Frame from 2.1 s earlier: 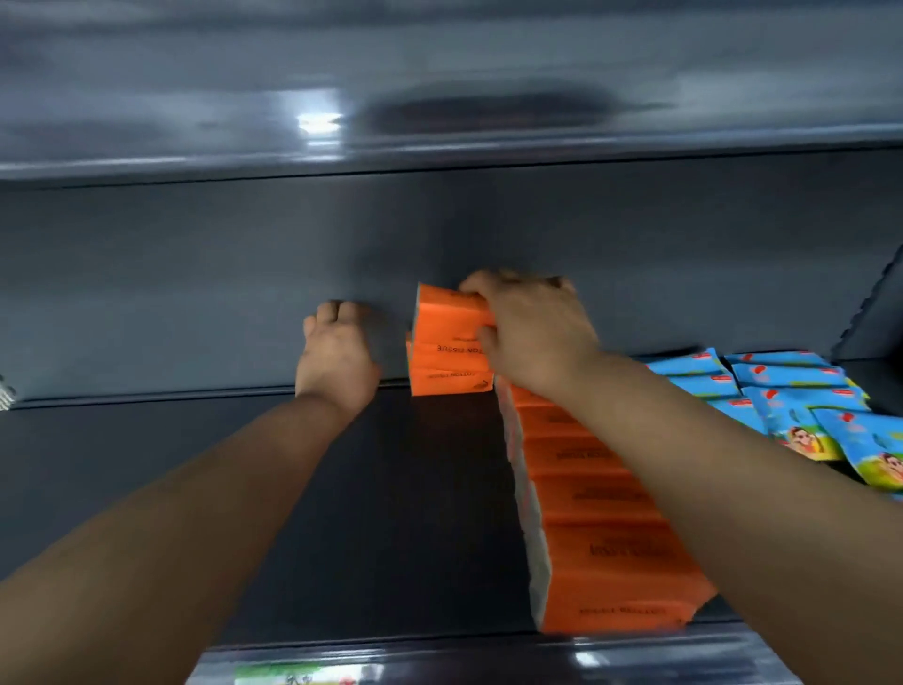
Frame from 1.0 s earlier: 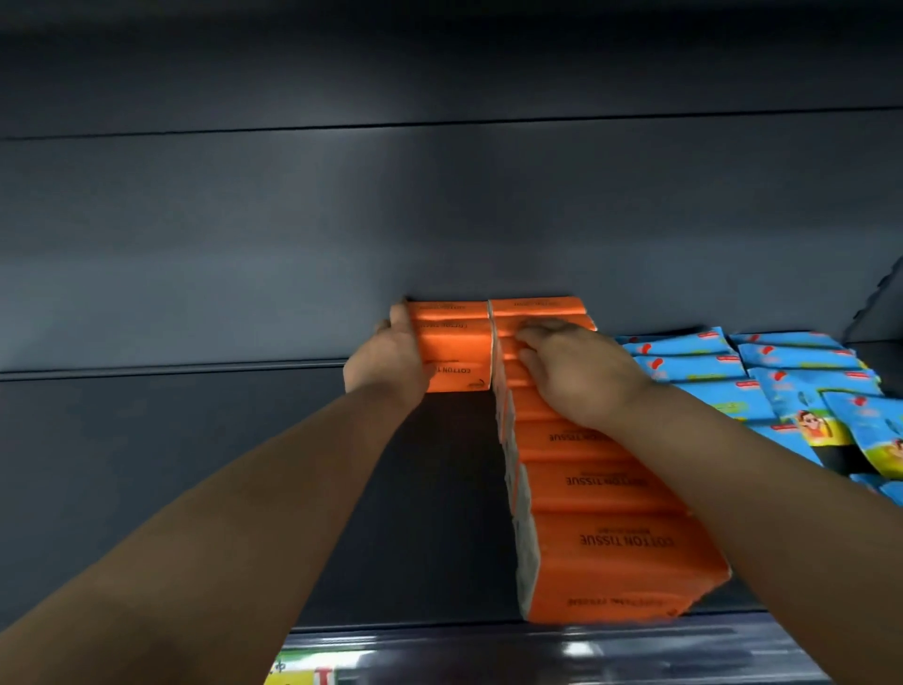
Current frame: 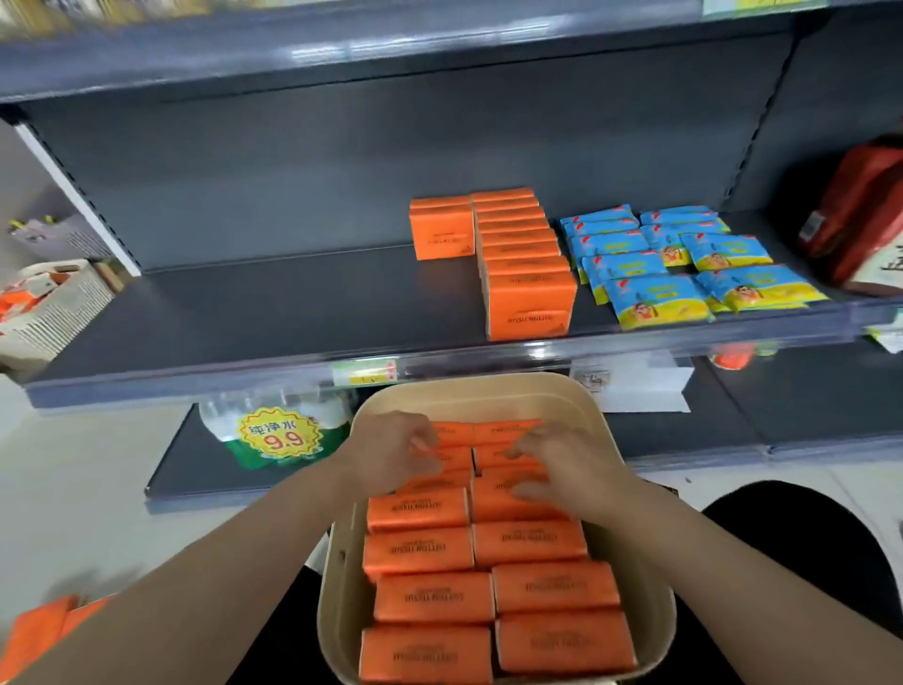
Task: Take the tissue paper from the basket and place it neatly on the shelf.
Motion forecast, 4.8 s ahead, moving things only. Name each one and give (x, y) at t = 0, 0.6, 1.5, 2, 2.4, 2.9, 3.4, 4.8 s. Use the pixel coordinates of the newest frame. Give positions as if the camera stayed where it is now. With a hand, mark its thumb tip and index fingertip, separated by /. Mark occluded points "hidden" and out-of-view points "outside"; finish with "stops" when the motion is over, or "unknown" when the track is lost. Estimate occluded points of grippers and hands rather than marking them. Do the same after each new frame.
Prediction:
orange tissue pack: (418, 508) (424, 503) (416, 326) (428, 283) (446, 246) (453, 230) (439, 225) (439, 225)
orange tissue pack: (516, 497) (510, 475) (520, 302) (504, 231) (512, 219) (512, 220) (423, 225) (445, 248)
left hand: (442, 464)/(437, 446) (432, 482)/(436, 467) (399, 319)/(396, 288) (410, 282)/(410, 262) (418, 251)/(424, 228) (434, 237)/(426, 211) (360, 233)/(369, 194) (449, 422)/(447, 405)
right hand: (503, 486)/(500, 449) (512, 470)/(510, 440) (537, 299)/(528, 257) (518, 224)/(506, 188) (535, 202)/(516, 169) (530, 204)/(514, 170) (435, 212)/(419, 184) (507, 426)/(494, 401)

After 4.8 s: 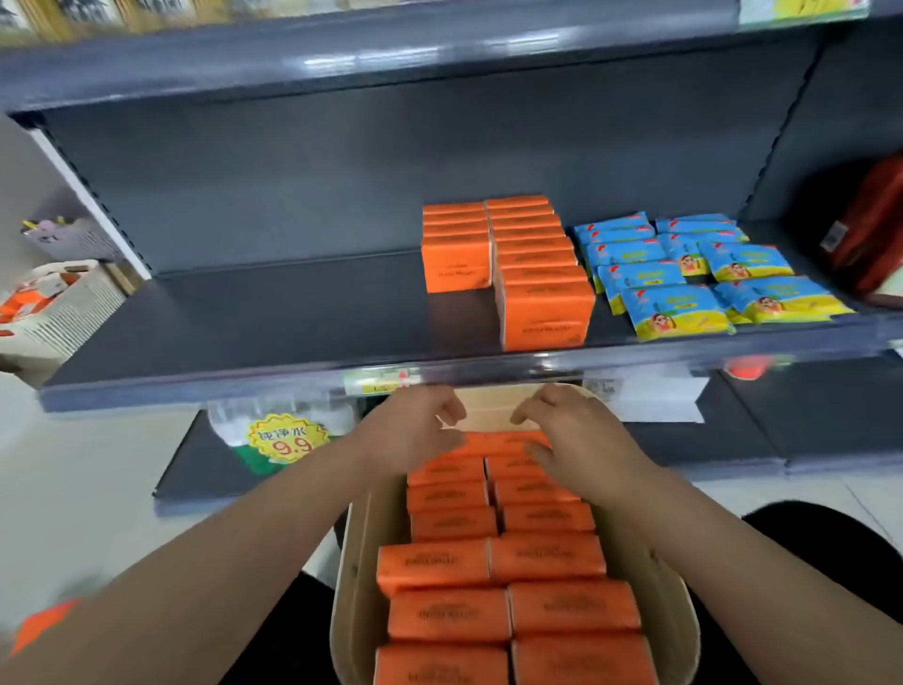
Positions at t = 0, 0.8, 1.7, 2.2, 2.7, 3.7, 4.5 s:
orange tissue pack: (433, 564) (439, 560) (455, 415) (446, 301) (466, 275) (456, 250) (456, 250)
orange tissue pack: (547, 556) (538, 540) (548, 431) (533, 356) (539, 357) (450, 287) (458, 274)
left hand: (464, 434)/(461, 416) (468, 566)/(464, 525) (439, 415)/(437, 376) (434, 291)/(435, 265) (451, 266)/(455, 235) (371, 341)/(366, 317) (435, 417)/(436, 393)
right hand: (523, 440)/(510, 413) (534, 525)/(520, 488) (563, 432)/(552, 393) (541, 348)/(529, 312) (548, 361)/(539, 324) (457, 274)/(445, 252) (504, 463)/(490, 444)

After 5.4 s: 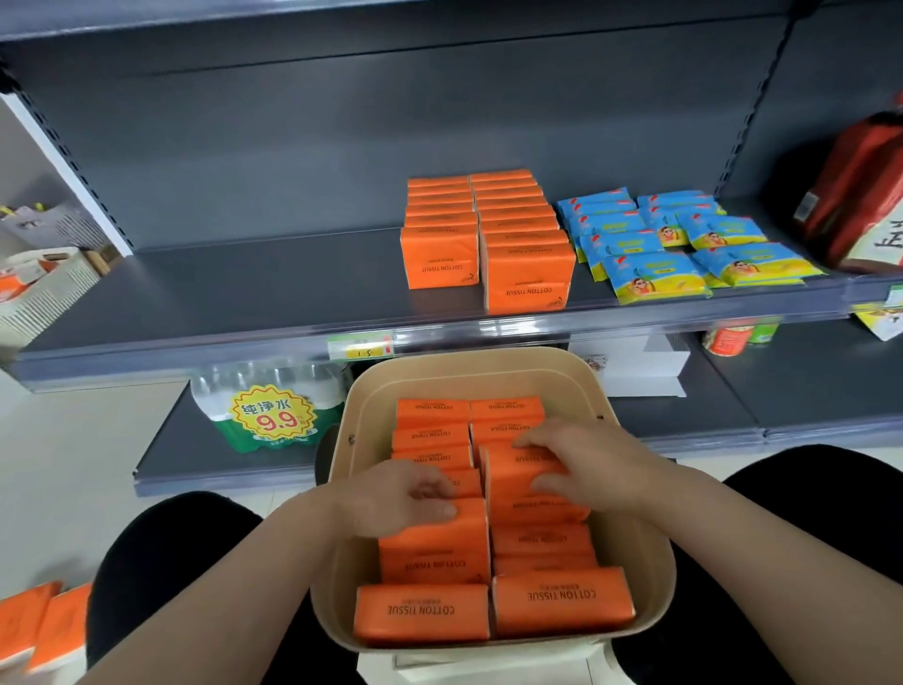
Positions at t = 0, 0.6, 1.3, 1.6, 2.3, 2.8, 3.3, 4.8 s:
orange tissue pack: (433, 528) (425, 315) (451, 268) (442, 266) (439, 254) (437, 246) stops
orange tissue pack: (529, 483) (513, 361) (499, 363) (492, 360) (424, 275) (442, 284) stops
orange tissue pack: (422, 613) (422, 613) (422, 613) (422, 613) (422, 613) (422, 613) (422, 613) (384, 305)
orange tissue pack: (562, 600) (562, 600) (562, 600) (562, 600) (562, 600) (562, 600) (562, 600) (497, 268)
left hand: (460, 516)/(467, 501) (408, 315)/(409, 274) (438, 265)/(437, 230) (412, 283)/(404, 248) (354, 324)/(359, 294) (377, 329)/(381, 305) (453, 547)/(451, 520) (363, 296)/(363, 261)
right hand: (523, 480)/(503, 437) (512, 354)/(500, 317) (497, 353)/(482, 318) (489, 352)/(474, 317) (431, 273)/(418, 243) (452, 335)/(435, 305) (504, 586)/(507, 540) (510, 266)/(505, 219)

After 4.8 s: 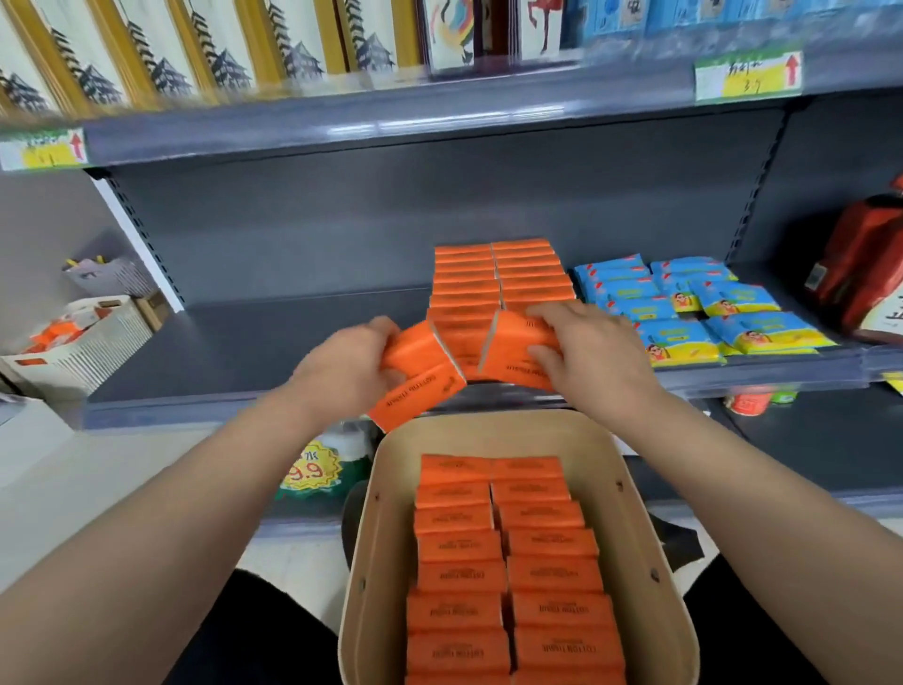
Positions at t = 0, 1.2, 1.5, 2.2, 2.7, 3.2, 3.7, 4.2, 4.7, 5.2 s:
orange tissue pack: (415, 376) (420, 268) (418, 268) (405, 255) stops
orange tissue pack: (519, 349) (477, 254) (475, 251) (402, 281) stops
beige plastic basket: (511, 565) (511, 565) (511, 565) (511, 565) (511, 565) (511, 565) (511, 572) (479, 582) (351, 584) (306, 542)
left hand: (398, 370)/(398, 337) (397, 257)/(410, 242) (390, 265)/(402, 235) (348, 278)/(355, 255) (398, 284)/(385, 271) (380, 293)/(365, 258) (385, 514)/(385, 465) (351, 549)/(355, 496) (248, 530)/(263, 481) (327, 473)/(346, 456)
right hand: (531, 346)/(526, 304) (489, 258)/(473, 230) (488, 247)/(466, 221) (409, 275)/(393, 253) (449, 261)/(451, 264) (505, 328)/(493, 321) (601, 510)/(596, 482) (552, 528)/(543, 506) (433, 535)/(436, 492) (408, 485)/(392, 465)

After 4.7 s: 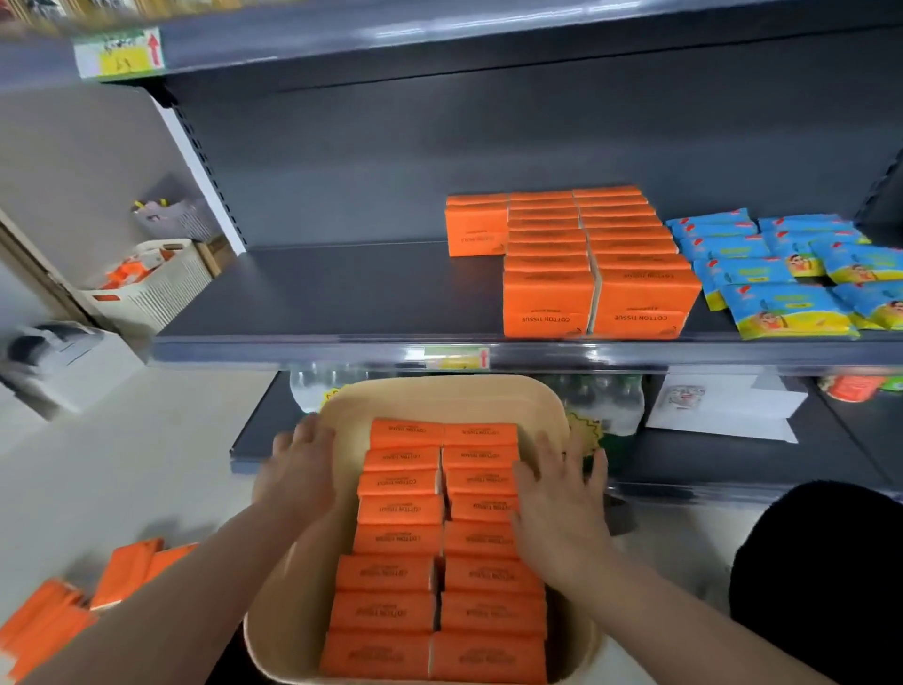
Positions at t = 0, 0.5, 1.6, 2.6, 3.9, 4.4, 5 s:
beige plastic basket: (435, 537) (462, 457) stops
orange tissue pack: (399, 483) (399, 483) (399, 483) (406, 480) (422, 287) (462, 256) (477, 233)
orange tissue pack: (481, 480) (481, 480) (475, 491) (480, 469) (505, 268) (542, 206) (541, 203)
left hand: (319, 470)/(332, 423) (394, 422)/(412, 405) (396, 469)/(414, 453) (397, 487)/(403, 495) (395, 288)/(404, 252) (435, 246)/(452, 223) (450, 225)/(452, 198)
right hand: (509, 495)/(512, 450) (478, 440)/(460, 419) (484, 477)/(480, 483) (482, 472)/(472, 435) (526, 272)/(512, 221) (567, 203)/(550, 163) (557, 204)/(548, 166)

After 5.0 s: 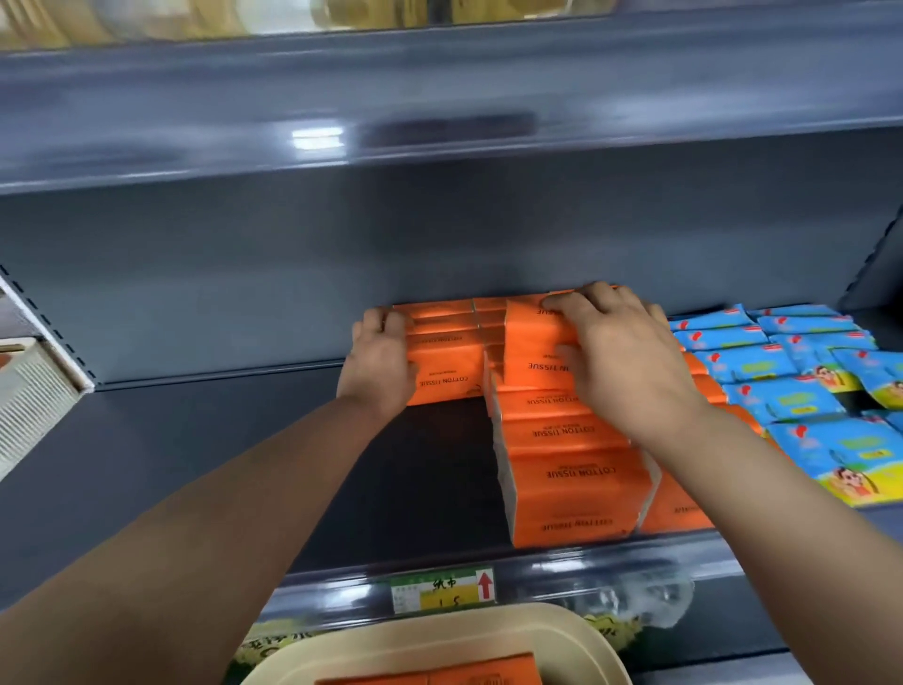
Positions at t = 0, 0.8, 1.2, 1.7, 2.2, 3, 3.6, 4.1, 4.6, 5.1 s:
orange tissue pack: (443, 367) (438, 343) stops
orange tissue pack: (540, 343) (437, 390) (447, 385) stops
orange tissue pack: outside outside outside outside outside outside outside outside outside (421, 475)
orange tissue pack: outside outside outside outside outside outside outside outside outside (541, 603)
left hand: (406, 361)/(404, 322) (413, 403)/(394, 368) (426, 394)/(400, 363) (391, 461)/(371, 398) outside outside outside outside outside (404, 461)/(415, 416)
right hand: (567, 349)/(549, 297) (463, 374)/(447, 328) (527, 371)/(511, 361) (503, 466)/(482, 436) outside outside outside outside outside/(545, 675) (557, 582)/(528, 512)

